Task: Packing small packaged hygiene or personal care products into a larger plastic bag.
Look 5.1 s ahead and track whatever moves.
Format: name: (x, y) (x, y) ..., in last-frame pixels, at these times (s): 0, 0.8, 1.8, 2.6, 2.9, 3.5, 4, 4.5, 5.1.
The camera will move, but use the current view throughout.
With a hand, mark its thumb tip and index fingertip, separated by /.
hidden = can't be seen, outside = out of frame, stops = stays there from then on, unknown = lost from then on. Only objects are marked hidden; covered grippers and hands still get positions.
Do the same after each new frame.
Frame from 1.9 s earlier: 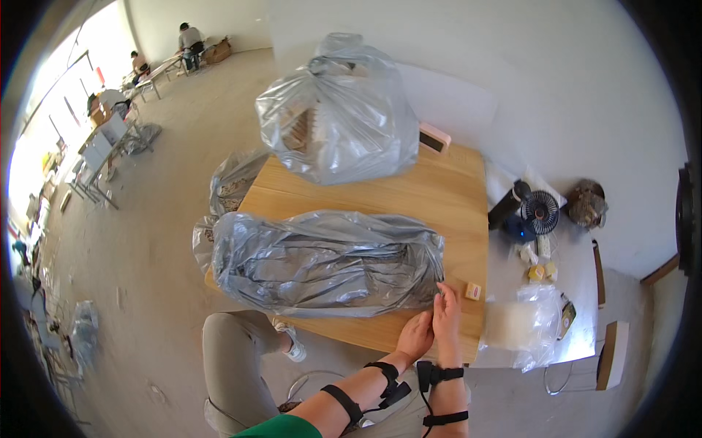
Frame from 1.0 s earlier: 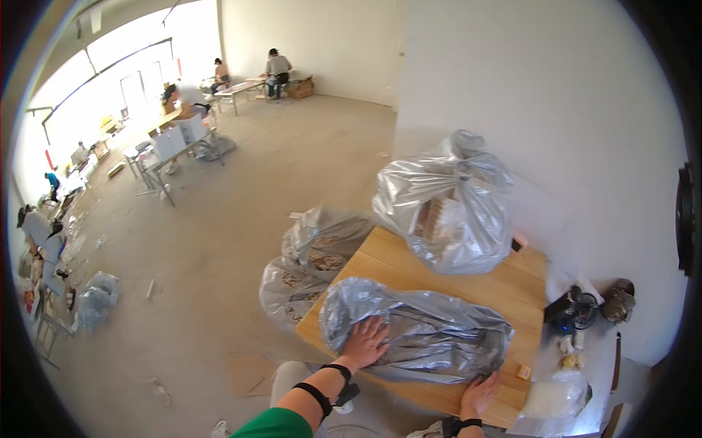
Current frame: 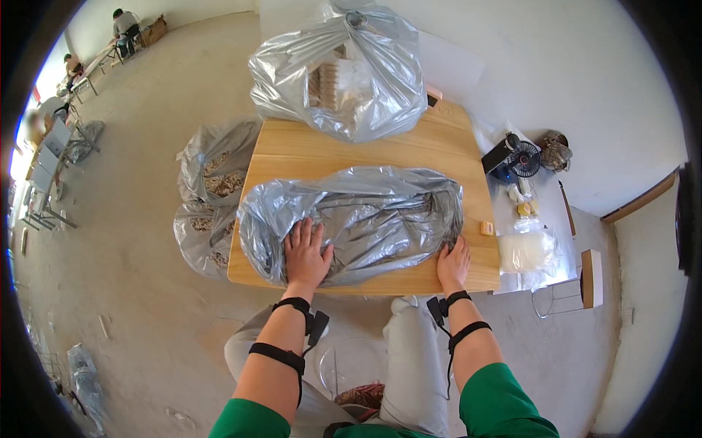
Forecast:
large clear plastic bag: (340, 84) (340, 84) (333, 98) (427, 147) (402, 212) (395, 228) (400, 219) (405, 219) (413, 227)
right hand: (447, 247)/(460, 237) (443, 248)/(457, 239) (351, 104)/(352, 97) (477, 111)/(478, 115) (428, 191)/(430, 193) (425, 246)/(430, 246) (417, 237)/(422, 220) (431, 226)/(438, 214) (445, 200)/(449, 196)

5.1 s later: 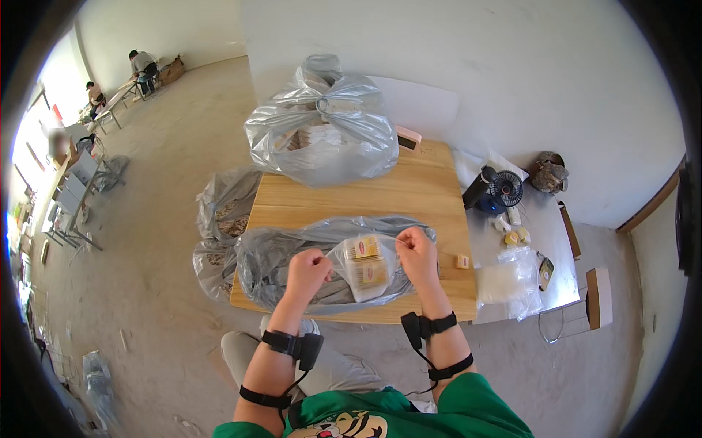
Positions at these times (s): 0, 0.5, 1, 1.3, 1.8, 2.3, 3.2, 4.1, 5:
large clear plastic bag: (365, 266) (351, 272) (354, 275) (353, 267) (328, 246) (331, 259) (322, 249) (322, 249) (329, 242)
left hand: (331, 261)/(330, 270) (303, 276)/(299, 278) (310, 280)/(304, 274) (306, 279)/(299, 269) (326, 279)/(322, 255) (329, 279)/(323, 262) (278, 234)/(287, 224) (276, 222)/(287, 214) (288, 218)/(286, 220)
right hand: (394, 243)/(398, 239) (377, 258)/(380, 248) (401, 286)/(395, 296) (396, 277)/(398, 277) (323, 261)/(326, 258) (344, 230)/(340, 227) (362, 208)/(363, 208) (365, 199)/(366, 200) (383, 193)/(384, 193)

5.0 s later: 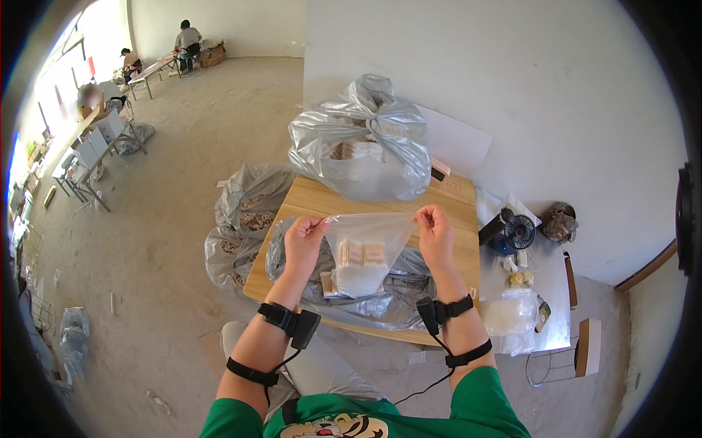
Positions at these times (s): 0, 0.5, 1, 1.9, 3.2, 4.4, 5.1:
large clear plastic bag: (363, 252) (363, 252) (362, 248) (321, 207) (419, 291) (422, 326) (438, 348)
bunch of cotton swab packets: hidden hidden hidden (340, 266) (327, 261) stops
left hand: (328, 222)/(325, 223) (329, 217)/(326, 219) (329, 205)/(329, 208) (287, 250)/(289, 247) (362, 270)/(354, 257) (400, 281)/(390, 273) (392, 320)/(400, 300)
right hand: (419, 216)/(420, 216) (382, 223)/(387, 221) (364, 214)/(371, 213) (346, 178)/(351, 177) (421, 329)/(420, 331) (450, 344)/(445, 347) (432, 356)/(429, 357)

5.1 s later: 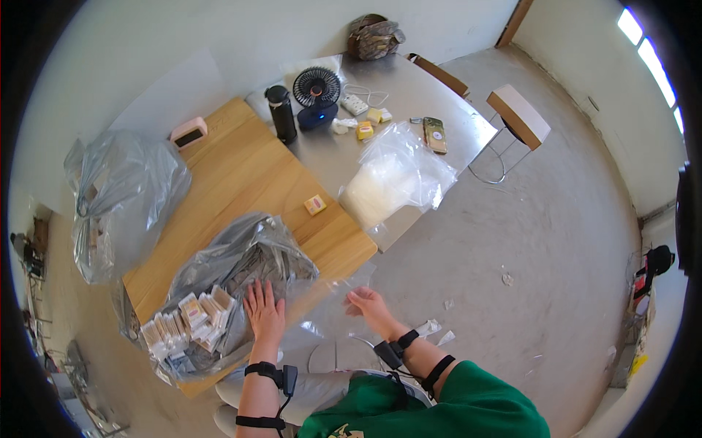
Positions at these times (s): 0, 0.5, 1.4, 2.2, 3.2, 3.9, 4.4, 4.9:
large clear plastic bag: (329, 304) (398, 121) (410, 166) (375, 186) stops
small clear cotton swab packet: hidden hidden hidden hidden (264, 304) (260, 303) (255, 290) (252, 300)
left hand: (281, 303)/(267, 282) (292, 306)/(271, 286) (296, 308)/(275, 289) (290, 311)/(275, 289) (263, 308)/(273, 312) (264, 309)/(262, 316) (244, 303)/(235, 305) (250, 299)/(243, 297)
right hand: (352, 292)/(350, 296) (456, 132)/(451, 135) (451, 175)/(460, 179) (322, 288)/(319, 286) (276, 306)/(280, 298) (270, 294)/(263, 288) (272, 285)/(270, 277) (252, 289)/(252, 285)

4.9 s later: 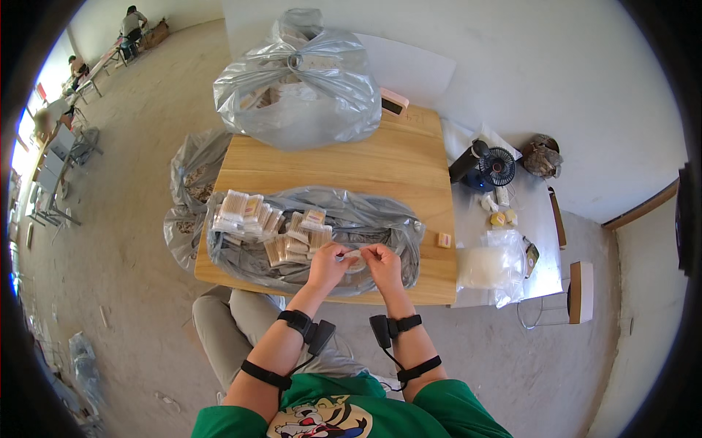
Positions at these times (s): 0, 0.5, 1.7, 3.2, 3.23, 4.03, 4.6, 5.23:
small clear cotton swab packet: (353, 260) (356, 258) (359, 266) (328, 261) (326, 262) (330, 267) (375, 278) (431, 269)
small yellow label card: hidden hidden hidden (364, 245) (367, 245) (441, 239) stops
left hand: (354, 258)/(349, 252) (350, 244)/(345, 248) (347, 255)/(339, 259) (311, 246)/(310, 252) (309, 247)/(308, 252) (310, 251)/(311, 256) (361, 261)/(359, 270) (333, 253)/(332, 265)
right hand: (362, 253)/(362, 250) (381, 244)/(373, 246) (377, 254)/(372, 258) (369, 246)/(375, 250) (376, 246)/(381, 250) (447, 238)/(450, 244) (390, 276)/(388, 279) (440, 275)/(445, 278)

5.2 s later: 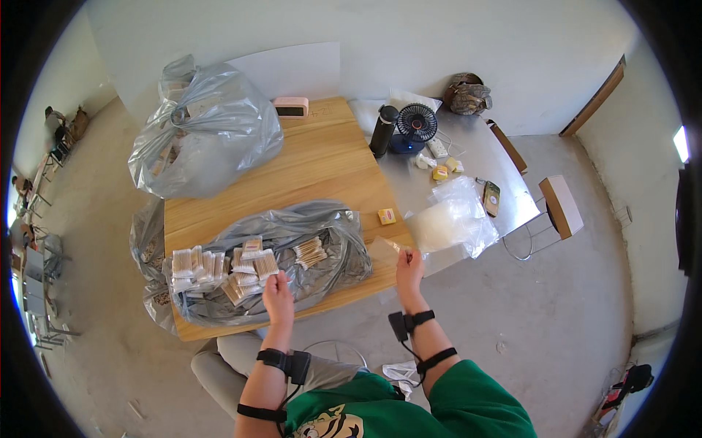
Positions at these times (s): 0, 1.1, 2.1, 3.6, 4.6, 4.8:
small clear cotton swab packet: hidden (256, 264) (307, 269) (313, 267) (302, 263) (303, 266)
left hand: (281, 273)/(287, 284) (265, 257)/(266, 248) (308, 268)/(312, 272) (309, 278)/(300, 276) (293, 262)/(288, 262) (290, 259)/(286, 260)
right hand: (397, 252)/(404, 252) (331, 275)/(329, 269) (312, 279)/(311, 270) (327, 269)/(325, 263) (305, 250)/(305, 251) (301, 246)/(303, 249)

